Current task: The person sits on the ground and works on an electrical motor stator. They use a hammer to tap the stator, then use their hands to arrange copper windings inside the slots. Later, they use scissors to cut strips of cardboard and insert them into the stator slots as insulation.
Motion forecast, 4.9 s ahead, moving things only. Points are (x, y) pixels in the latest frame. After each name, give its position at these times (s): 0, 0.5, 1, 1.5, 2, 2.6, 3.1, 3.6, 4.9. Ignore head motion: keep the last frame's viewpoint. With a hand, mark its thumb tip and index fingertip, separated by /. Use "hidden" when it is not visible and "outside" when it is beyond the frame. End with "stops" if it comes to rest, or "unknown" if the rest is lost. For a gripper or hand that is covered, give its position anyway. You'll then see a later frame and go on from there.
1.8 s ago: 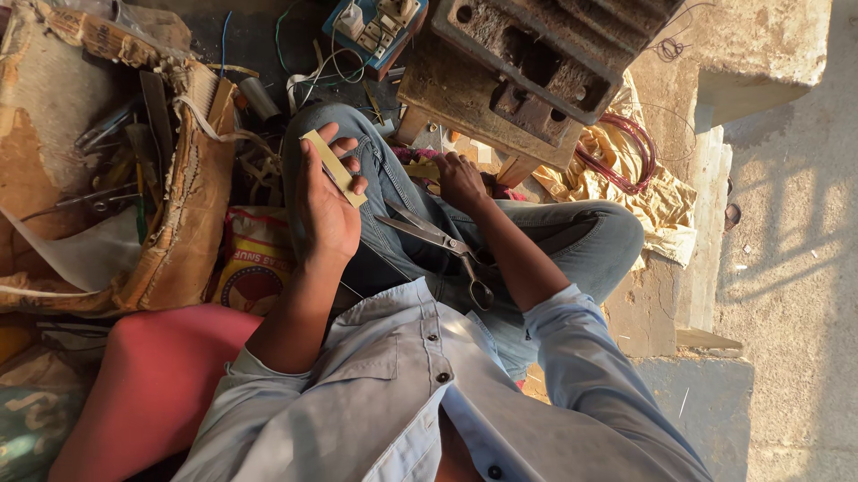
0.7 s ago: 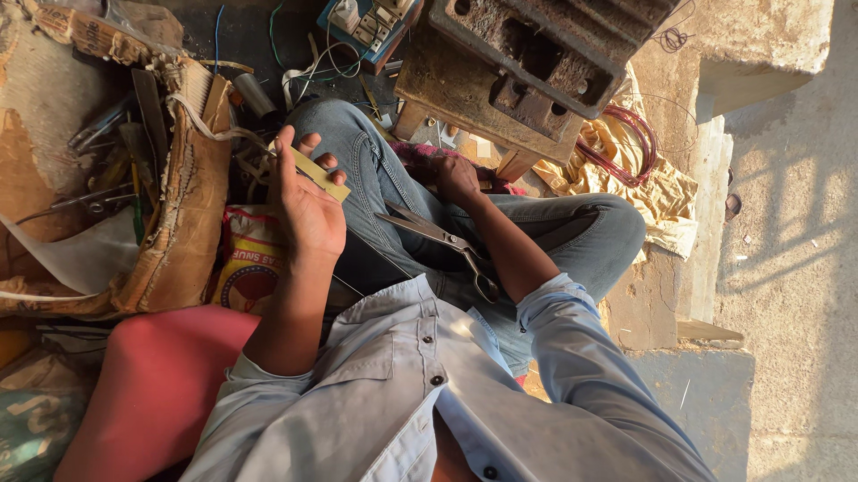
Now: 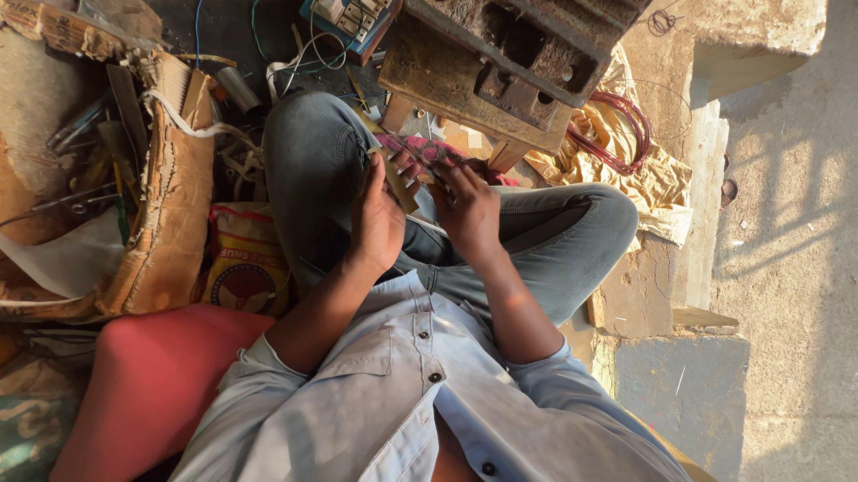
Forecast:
stack of yellow cardboard strips: (395, 181) (393, 178) (402, 190) (402, 202) (417, 206) (433, 219) (285, 141) (317, 129) (316, 132)
yellow cardboard strip: (421, 163) (402, 176) hidden hidden hidden hidden hidden hidden hidden
left hand: (371, 159)/(396, 147) (374, 163)/(405, 153) (357, 162)/(417, 152) (373, 172)/(418, 169) (415, 184)/(437, 188) (448, 223)/(450, 231) (254, 103)/(283, 92) (304, 109)/(322, 81) (294, 109)/(307, 93)
right hand: (432, 185)/(436, 163) (410, 229)/(409, 196) (426, 251)/(414, 229) (426, 265)/(413, 237) (432, 265)/(424, 244) (427, 295)/(437, 194) (406, 155)/(399, 149) (367, 142)/(371, 137) (374, 145)/(366, 123)

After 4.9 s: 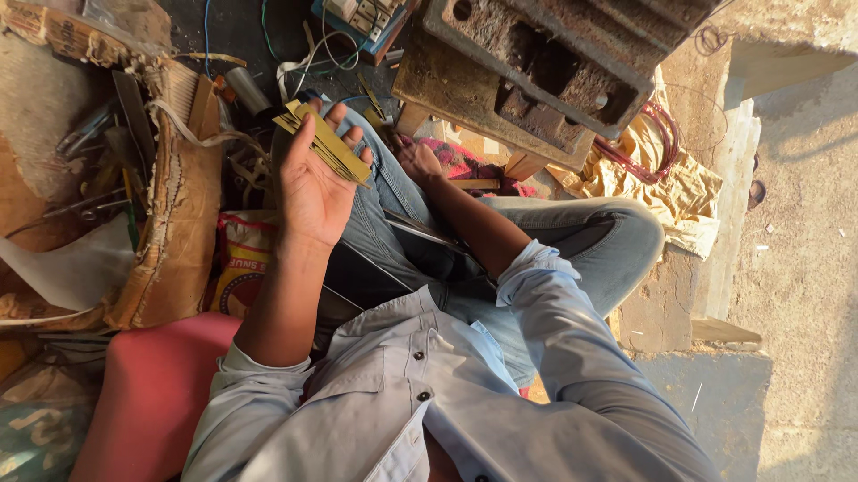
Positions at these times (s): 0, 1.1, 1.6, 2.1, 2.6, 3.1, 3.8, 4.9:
stack of yellow cardboard strips: (326, 143) (408, 172) (453, 183) (532, 189) (525, 169) (521, 157) (523, 160) hidden
rusty motor stator with copper windings: (570, 37) (570, 37) (570, 37) (570, 37) (570, 37) outside outside outside
left hand: (303, 121)/(317, 102) (394, 152)/(417, 147) (449, 176)/(466, 166) (531, 183)/(551, 168) (555, 211)/(573, 150) (493, 176)/(473, 54) (504, 159)/(471, 36) (598, 190)/(597, 180)
right hand: (386, 147)/(379, 124) (424, 200)/(430, 185) (457, 222)/(474, 190) (523, 216)/(546, 196) (529, 127)/(535, 114) (531, 139)/(530, 134) (520, 144)/(532, 127) (617, 204)/(622, 216)

